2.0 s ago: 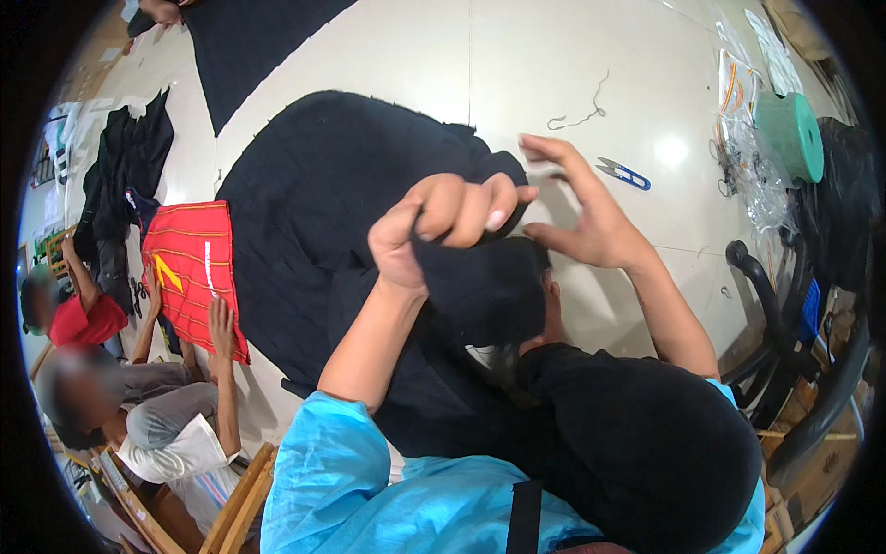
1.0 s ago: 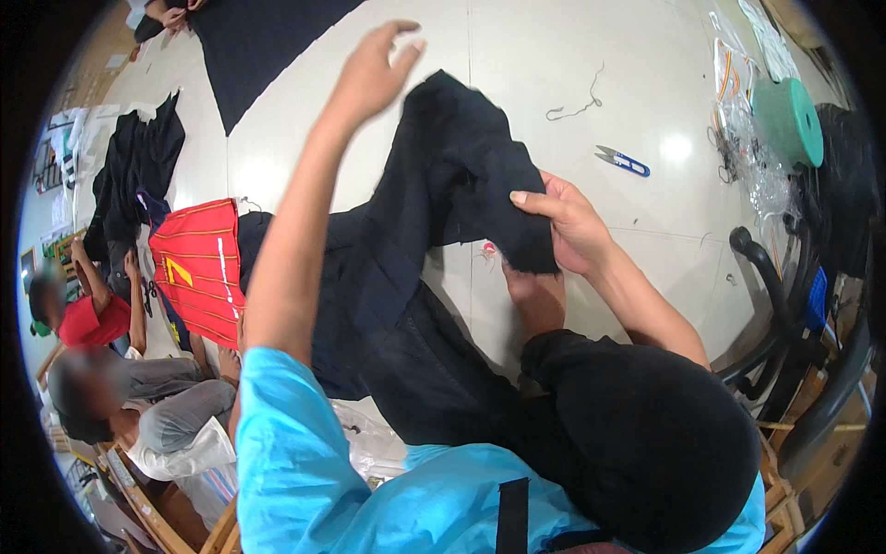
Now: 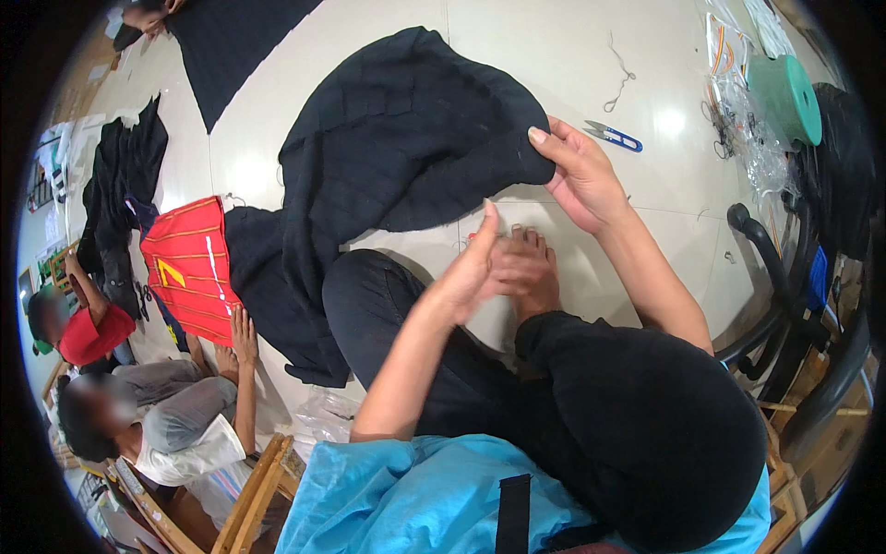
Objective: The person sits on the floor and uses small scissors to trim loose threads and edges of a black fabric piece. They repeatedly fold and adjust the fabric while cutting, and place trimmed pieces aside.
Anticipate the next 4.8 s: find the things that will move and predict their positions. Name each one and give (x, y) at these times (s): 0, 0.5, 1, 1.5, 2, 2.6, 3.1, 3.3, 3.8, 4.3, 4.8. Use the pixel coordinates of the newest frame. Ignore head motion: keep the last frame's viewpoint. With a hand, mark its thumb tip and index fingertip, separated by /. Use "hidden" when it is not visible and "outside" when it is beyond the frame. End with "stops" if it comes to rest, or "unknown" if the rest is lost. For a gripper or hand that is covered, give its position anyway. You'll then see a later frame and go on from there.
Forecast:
large black fabric piece: (367, 159) (378, 151) (384, 150) (395, 153) (385, 154) (383, 158) (377, 157) (378, 164) (378, 166) (377, 170) (389, 162)
left hand: (488, 204)/(539, 256) (487, 149)/(517, 152) (488, 158)/(490, 158) (523, 182)/(527, 190) (504, 162)/(500, 172) (496, 174)/(516, 174) (442, 151)/(467, 136) (460, 166)/(479, 151) (512, 187)/(517, 184) (507, 178)/(514, 175) (509, 161)/(524, 167)
right hand: (538, 128)/(521, 119) (550, 156)/(541, 167) (571, 145)/(570, 152) (565, 178)/(553, 198) (558, 144)/(553, 160) (528, 144)/(530, 160) (547, 174)/(538, 184) (542, 165)/(525, 167) (510, 156)/(515, 164) (512, 150)/(529, 147) (543, 176)/(526, 177)

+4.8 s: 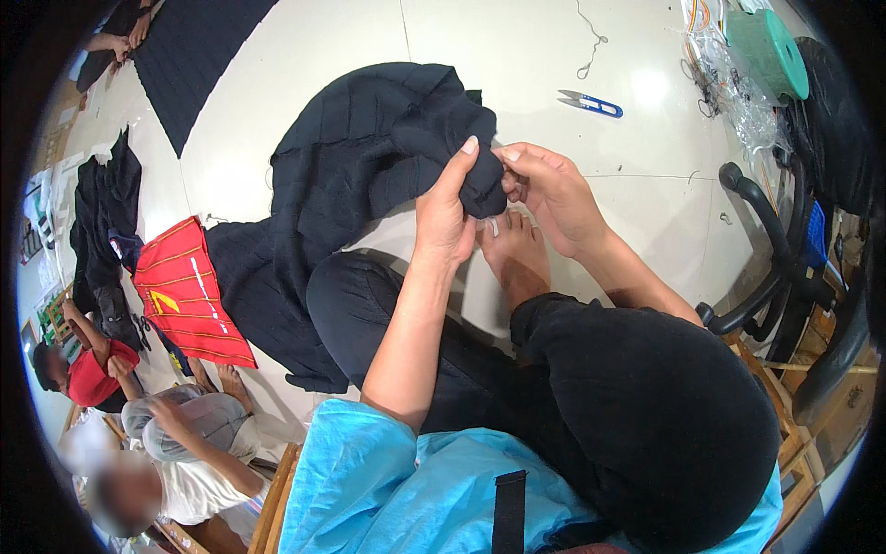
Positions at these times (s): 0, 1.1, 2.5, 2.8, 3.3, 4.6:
large black fabric piece: (346, 166) (345, 167) (346, 176) (348, 166) (367, 159) (342, 198)
left hand: (472, 145)/(490, 149) (478, 148)/(476, 130) (473, 154)/(493, 152) (472, 147)/(490, 145) (485, 229)/(486, 244) (385, 167)/(380, 149)
right hand: (510, 156)/(492, 159) (517, 161)/(504, 161) (522, 156)/(514, 153) (517, 159)/(511, 148) (553, 142)/(544, 129) (485, 124)/(478, 119)

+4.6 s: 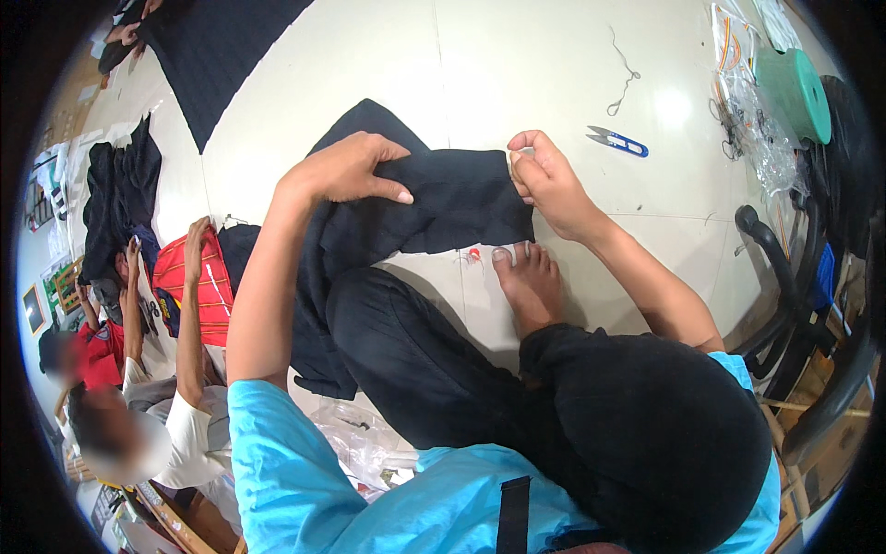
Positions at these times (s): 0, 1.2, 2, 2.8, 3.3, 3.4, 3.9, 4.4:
large black fabric piece: (367, 222) (372, 207) (368, 216) (323, 203) (321, 205) (322, 204) (319, 202) (313, 202)
left hand: (411, 194)/(407, 173) (366, 157)/(361, 141) (424, 149)/(401, 100) (461, 175)/(446, 155) (452, 158)/(451, 152) (451, 159)/(452, 152) (465, 153)/(454, 146) (459, 155)/(454, 146)
right hand: (513, 159)/(507, 153) (523, 167)/(527, 161) (513, 163)/(523, 166) (496, 149)/(505, 157) (481, 158)/(486, 145) (483, 156)/(489, 146) (484, 125)/(491, 130) (473, 114)/(481, 121)

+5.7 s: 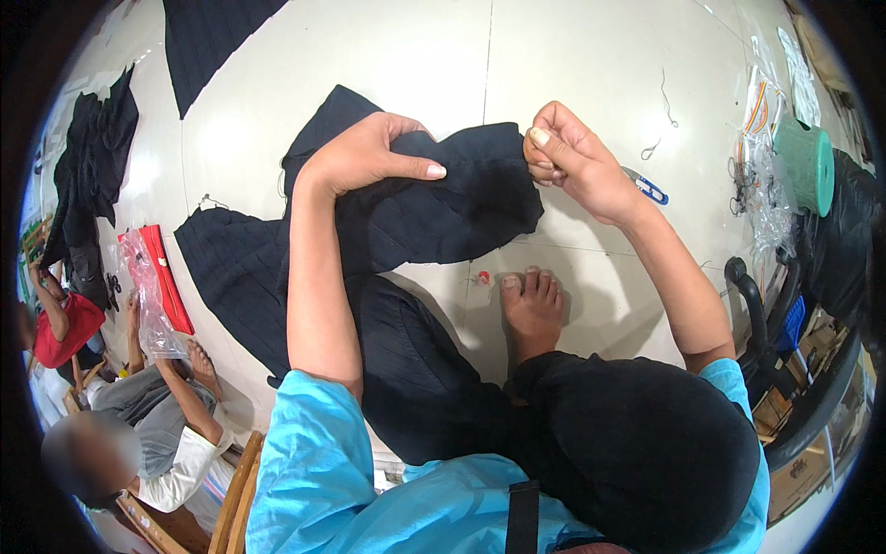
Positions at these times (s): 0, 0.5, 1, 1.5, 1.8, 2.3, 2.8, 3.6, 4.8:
large black fabric piece: (363, 222) (365, 223) (364, 224) (363, 224) (322, 209) (309, 210) (370, 224) (370, 225) (387, 225)
left hand: (441, 178)/(432, 149) (436, 186)/(437, 169) (432, 170)/(424, 137) (419, 174)/(411, 154) (515, 204)/(513, 142) (483, 183)/(473, 171) (465, 173)/(462, 149) (465, 180)/(461, 162) (445, 156)/(455, 124)
right hand: (533, 130)/(538, 145) (540, 148)/(542, 158) (523, 155)/(528, 152) (518, 155)/(516, 142) (528, 152)/(519, 137) (518, 143)/(513, 134) (488, 174)/(517, 186) (523, 152)/(556, 186) (628, 150)/(660, 195)

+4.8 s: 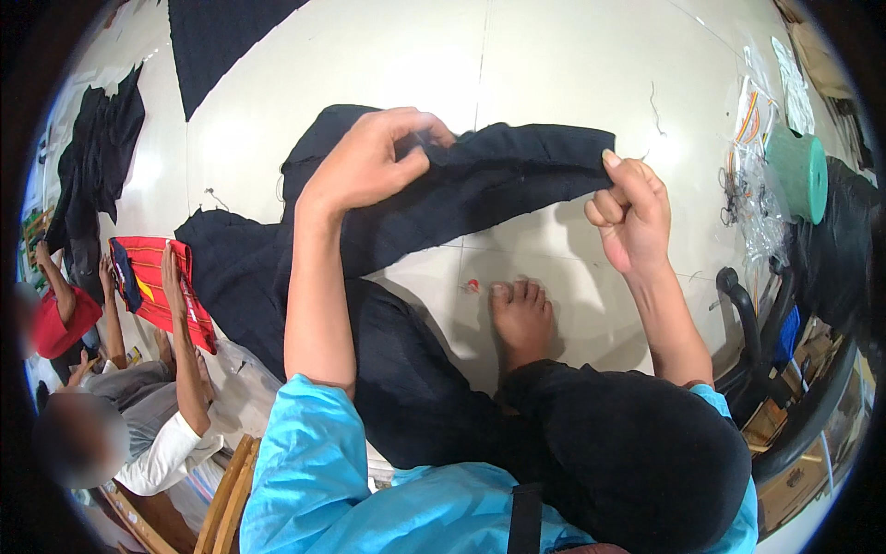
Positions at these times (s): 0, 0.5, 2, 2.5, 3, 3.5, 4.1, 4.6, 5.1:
large black fabric piece: (374, 229) (408, 250) (402, 225) (401, 228) (400, 213) (396, 240) (394, 239) (401, 226) (361, 230)
narrow black fabric strip: hidden hidden hidden hidden hidden (479, 175) (449, 174) (456, 132) (387, 141)
left hand: (431, 163)/(442, 134) (457, 164)/(469, 136) (416, 142)/(405, 143) (421, 170)/(412, 144) (336, 126)/(351, 96) (275, 171)/(283, 179) (294, 147)/(299, 146) (248, 103)/(259, 96) (194, 138)/(205, 129)
right hand: (609, 156)/(642, 200) (636, 230)/(653, 275) (606, 222)/(621, 258) (629, 209)/(643, 247) (629, 207)/(645, 242) (648, 223)/(660, 251) (651, 224)/(661, 252) (643, 227)/(655, 254) (681, 230)/(684, 253)

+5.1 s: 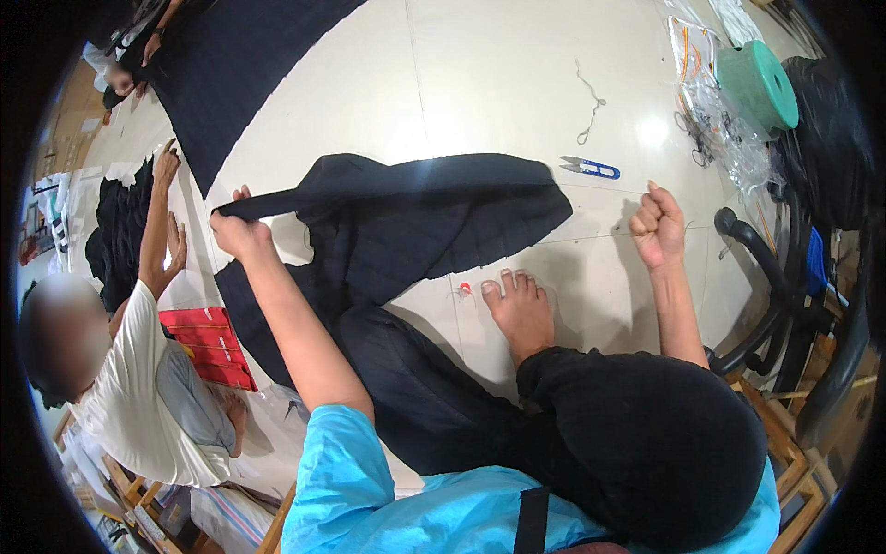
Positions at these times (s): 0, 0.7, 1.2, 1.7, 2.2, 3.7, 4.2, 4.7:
large black fabric piece: (381, 247) (381, 247) (381, 247) (381, 247) (381, 247) (376, 248) (369, 250) (352, 250)
narrow black fabric strip: (374, 183) (232, 138) (131, 30) (150, 35) (169, 63) (288, 120) stops
long dark thread: hidden hidden (669, 224) (662, 205) (665, 193) (632, 170) hidden hidden
left hand: (217, 206)/(225, 199) (70, 154)/(83, 137) unknown
right hand: (655, 186)/(665, 206) (761, 183)/(755, 184) (739, 177)/(738, 172) (739, 172)/(739, 165) (737, 173)/(738, 164) (640, 218)/(638, 207) (658, 171)/(656, 167) (619, 124)/(614, 116)

